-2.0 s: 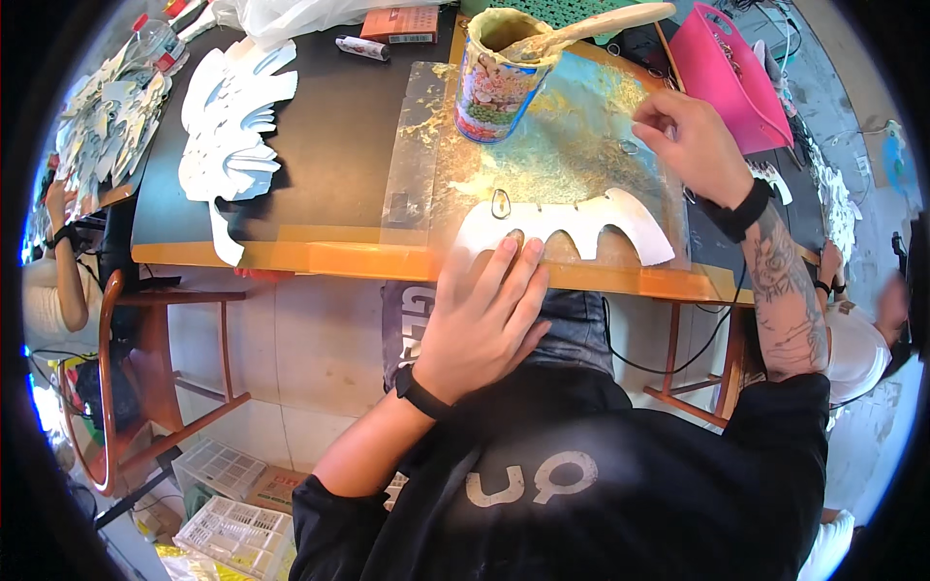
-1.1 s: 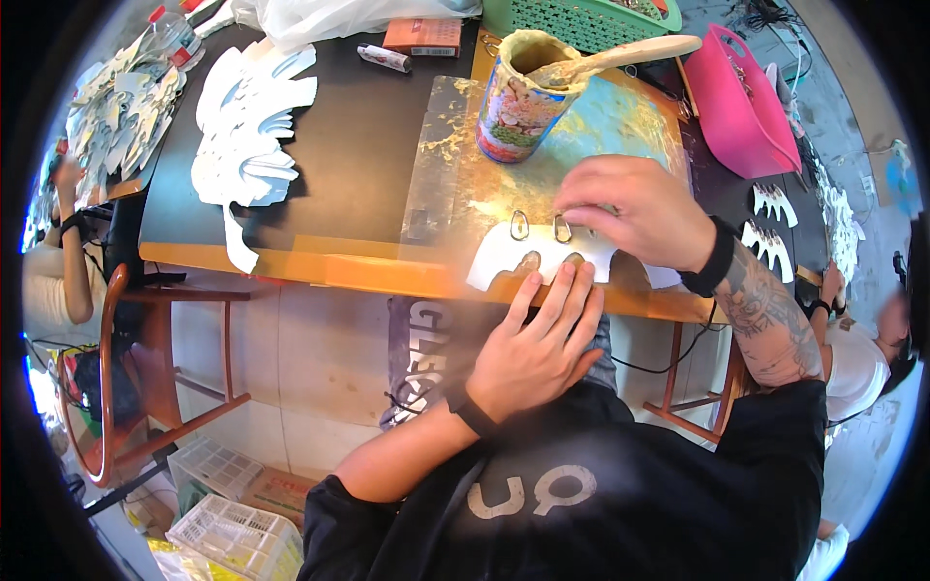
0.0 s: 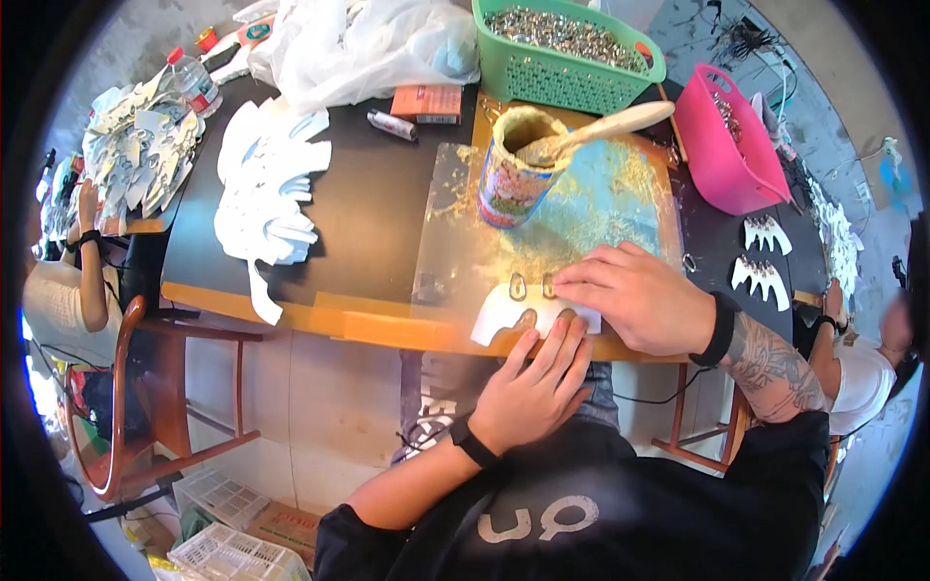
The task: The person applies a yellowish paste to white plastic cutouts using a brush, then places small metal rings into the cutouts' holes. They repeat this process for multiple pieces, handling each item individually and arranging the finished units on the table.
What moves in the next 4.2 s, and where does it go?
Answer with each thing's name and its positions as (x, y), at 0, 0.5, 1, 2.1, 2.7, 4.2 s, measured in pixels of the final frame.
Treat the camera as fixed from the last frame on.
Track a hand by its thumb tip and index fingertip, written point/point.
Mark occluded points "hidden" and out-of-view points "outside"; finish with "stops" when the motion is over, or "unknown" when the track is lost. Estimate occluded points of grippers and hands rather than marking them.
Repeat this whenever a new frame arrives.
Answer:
small metal ring: hidden hidden hidden (631, 192) (584, 284) hidden
left hand: (580, 390)/(585, 340) (574, 384)/(585, 340) (563, 380)/(580, 343) (563, 380)/(575, 338) (613, 384)/(611, 330) (621, 376)/(616, 322)
right hand: (598, 314)/(573, 288) (620, 47)/(629, 48) (746, 144)/(750, 144) (638, 210)/(635, 205) (597, 281)/(585, 269) (624, 248)/(630, 237)

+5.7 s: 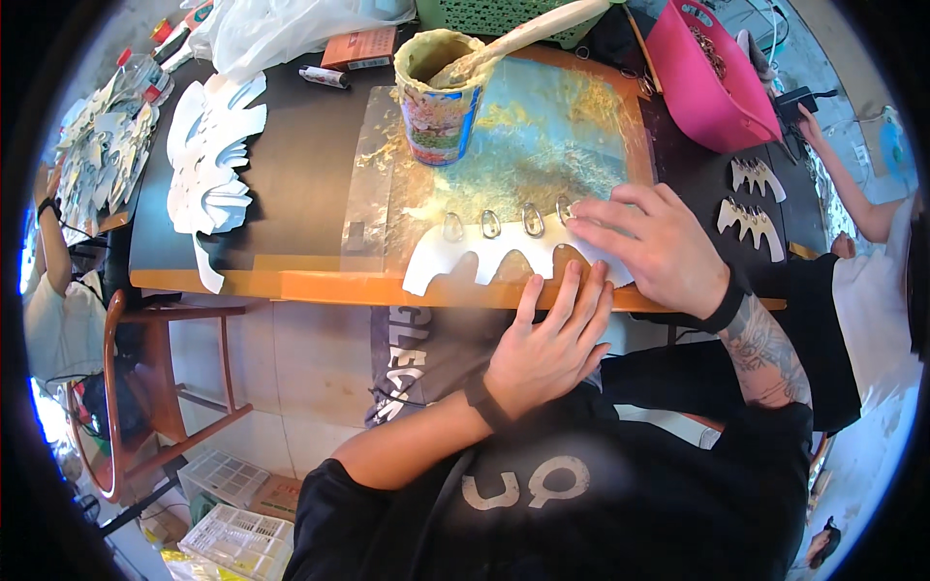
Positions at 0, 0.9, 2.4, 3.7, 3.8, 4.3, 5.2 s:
white plastic cutout: (517, 238) (516, 236) (745, 268) (760, 275) stops
white plastic cutout: hidden hidden hidden (159, 162) (172, 168) (483, 230) (483, 230)
wooden glue brush: (514, 41) (514, 41) (514, 41) (514, 41) (514, 41) (514, 41) (752, 50)
colorful paste can: (440, 99) (440, 99) (440, 99) (440, 99) (440, 99) (440, 99) (447, 132)
small metal ring: (491, 224) (489, 225) (744, 260) (754, 264) (754, 264) hidden hidden
small metal ring: (533, 219) (530, 218) (762, 261) (768, 265) (768, 265) hidden hidden
small metal ring: (565, 212) (567, 210) (775, 257) (779, 267) (779, 267) hidden hidden
left hand: (601, 345)/(602, 287) (509, 375)/(521, 347) (433, 366)/(445, 347) (147, 223)/(128, 198) (152, 240)/(134, 210) (413, 178)/(389, 125) (446, 169)/(424, 92)
right hand: (612, 252)/(582, 222) (614, 271)/(633, 249) (771, 286)/(773, 280) (665, 259)/(672, 242) (665, 259)/(672, 243) (724, 245)/(720, 236) (830, 83)/(783, 23)

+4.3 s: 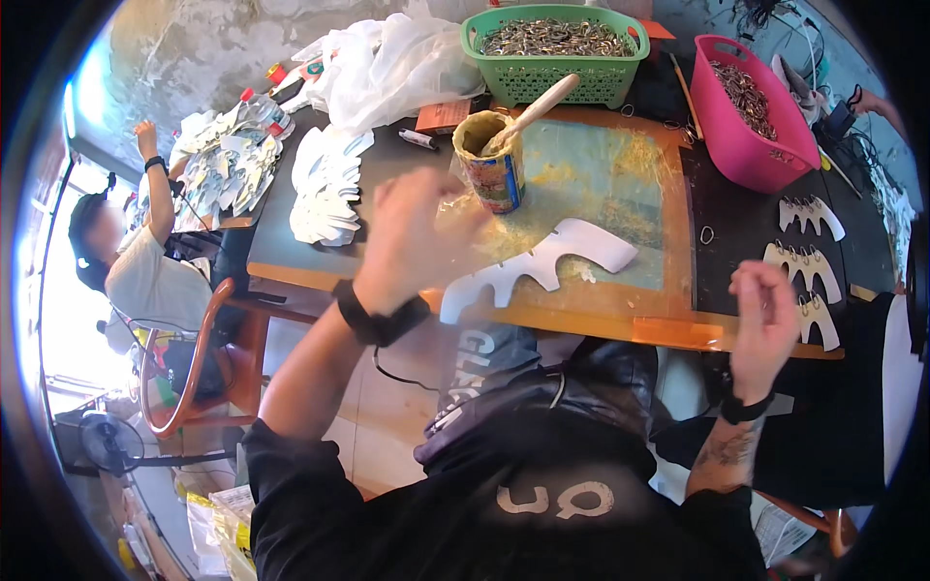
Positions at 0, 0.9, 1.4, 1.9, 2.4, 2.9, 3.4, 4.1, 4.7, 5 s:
wooden glue brush: (530, 115) (623, 86) (502, 179) (570, 116) outside (549, 208) (497, 262) (468, 270) (538, 235) (511, 251)
colorful paste can: (490, 163) (494, 190) (473, 192) (475, 179) (459, 159) stops
left hand: (474, 224)/(455, 183) (501, 218)/(480, 158) (493, 214)/(467, 158) (481, 211)/(455, 151) (484, 196)/(450, 148) (538, 387)/(517, 330) (563, 374)/(537, 313) stops
right hand: (746, 278)/(743, 270) (716, 69)/(674, 38) (505, 204)/(497, 175) (600, 135)/(575, 99) (830, 46)/outside (605, 167)/(590, 152) (514, 248)/(511, 235) (494, 256)/(490, 248) (558, 207)/(553, 204) (533, 227)/(531, 220)

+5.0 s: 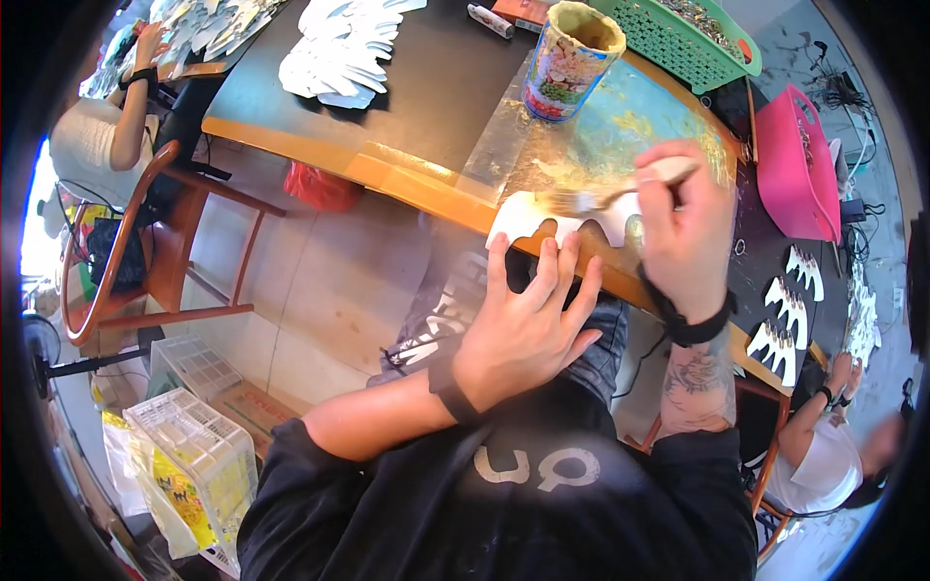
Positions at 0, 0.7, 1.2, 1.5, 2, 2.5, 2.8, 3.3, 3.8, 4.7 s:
wooden glue brush: (616, 189) (715, 190) (697, 188) (645, 197) (697, 192) (720, 185) (684, 199) (676, 2) outside (738, 203)
right hand: (646, 174)/(645, 166) (738, 170)/(731, 169) (723, 176)/(718, 178) (675, 182)/(672, 184) (721, 168)/(720, 161) (746, 172)/(742, 166) (708, 182)/(708, 173) outside outside (778, 187)/(770, 179)

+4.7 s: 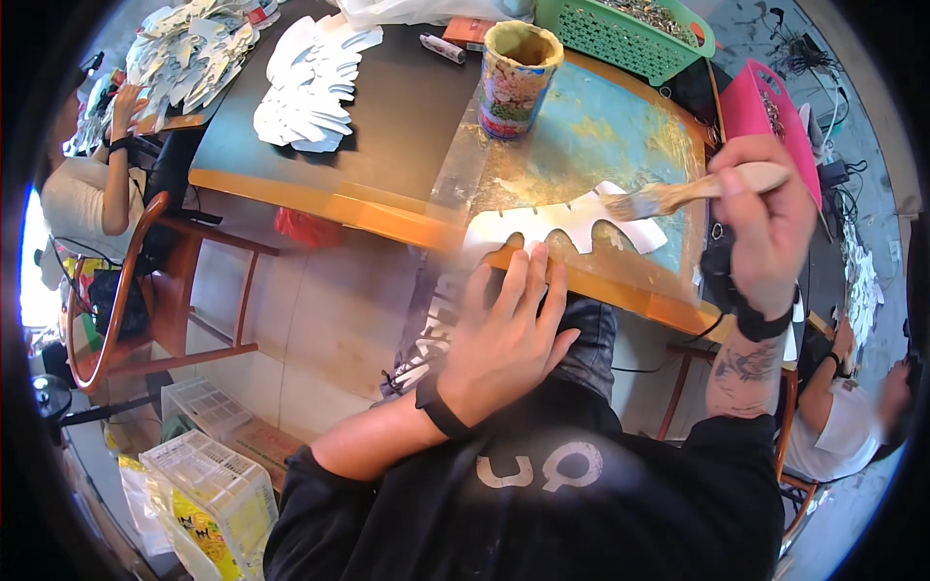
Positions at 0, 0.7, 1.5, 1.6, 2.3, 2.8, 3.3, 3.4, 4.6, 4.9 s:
wooden glue brush: (695, 190) (676, 191) (667, 193) (699, 186) (636, 197) (648, 193) (651, 188) (664, 184) (658, 210) (706, 184)
left hand: (566, 331)/(556, 268) (622, 333)/(611, 268) (622, 313)/(618, 250) (623, 313)/(618, 251) (629, 313)/(626, 248) (628, 309)/(627, 246) (629, 308)/(630, 246) (631, 308)/(632, 247) (639, 319)/(641, 259) (641, 319)/(643, 259)
right hand: (733, 167)/(725, 160) (691, 183)/(691, 178) (697, 178)/(697, 172) (714, 180)/(712, 172) (655, 194)/(656, 182) (665, 186)/(667, 180) (670, 178)/(673, 171) (682, 171)/(685, 166) (681, 205)/(683, 195) (732, 179)/(729, 175)

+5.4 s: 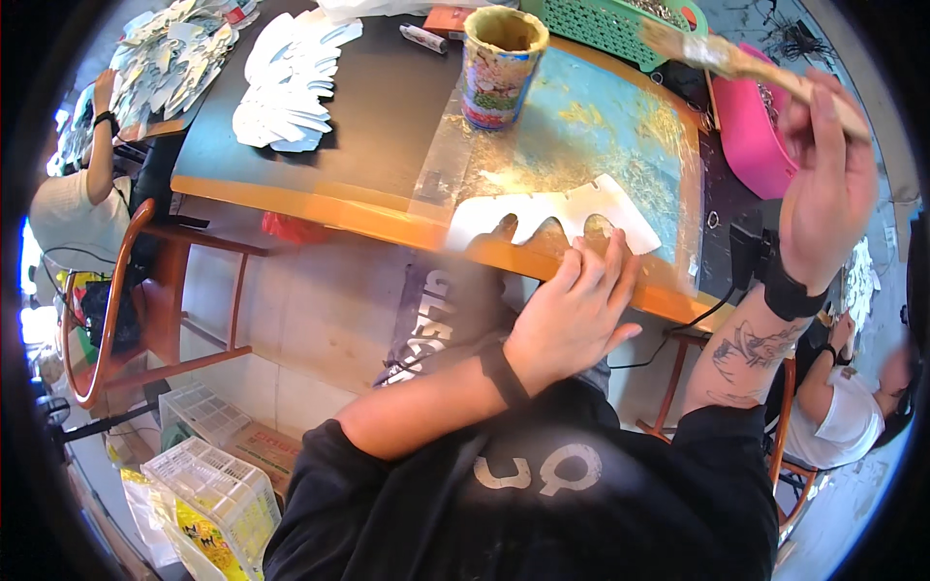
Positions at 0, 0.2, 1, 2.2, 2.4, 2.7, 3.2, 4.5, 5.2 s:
white plastic cutout: (555, 206) (555, 206) (555, 206) (553, 207) (552, 206) (557, 208) (519, 205) stops
wooden glue brush: (748, 67) outside (566, 19) stops
small metal ring: hidden hidden hidden (633, 167) (607, 180) (601, 182) (493, 203) (501, 203) (501, 203)
small metal ring: hidden hidden hidden (627, 144) (627, 144) (627, 144) (627, 144) (635, 143) (540, 199)
left hand: (631, 325)/(630, 258) (622, 339)/(615, 276) (519, 340)/(519, 331) (446, 226)/(449, 209) (447, 224)/(445, 204) (451, 243)/(452, 225) (521, 306)/(497, 264) (494, 316)/(495, 280) (493, 314)/(496, 279)
right hand: (815, 98)/(799, 71) outside (630, 8)/(624, 2) (641, 167)/(638, 163) (613, 176)/(610, 173) (604, 169)/(603, 165) (521, 212)/(513, 201) (646, 145)/(636, 129) (542, 190)/(539, 179)

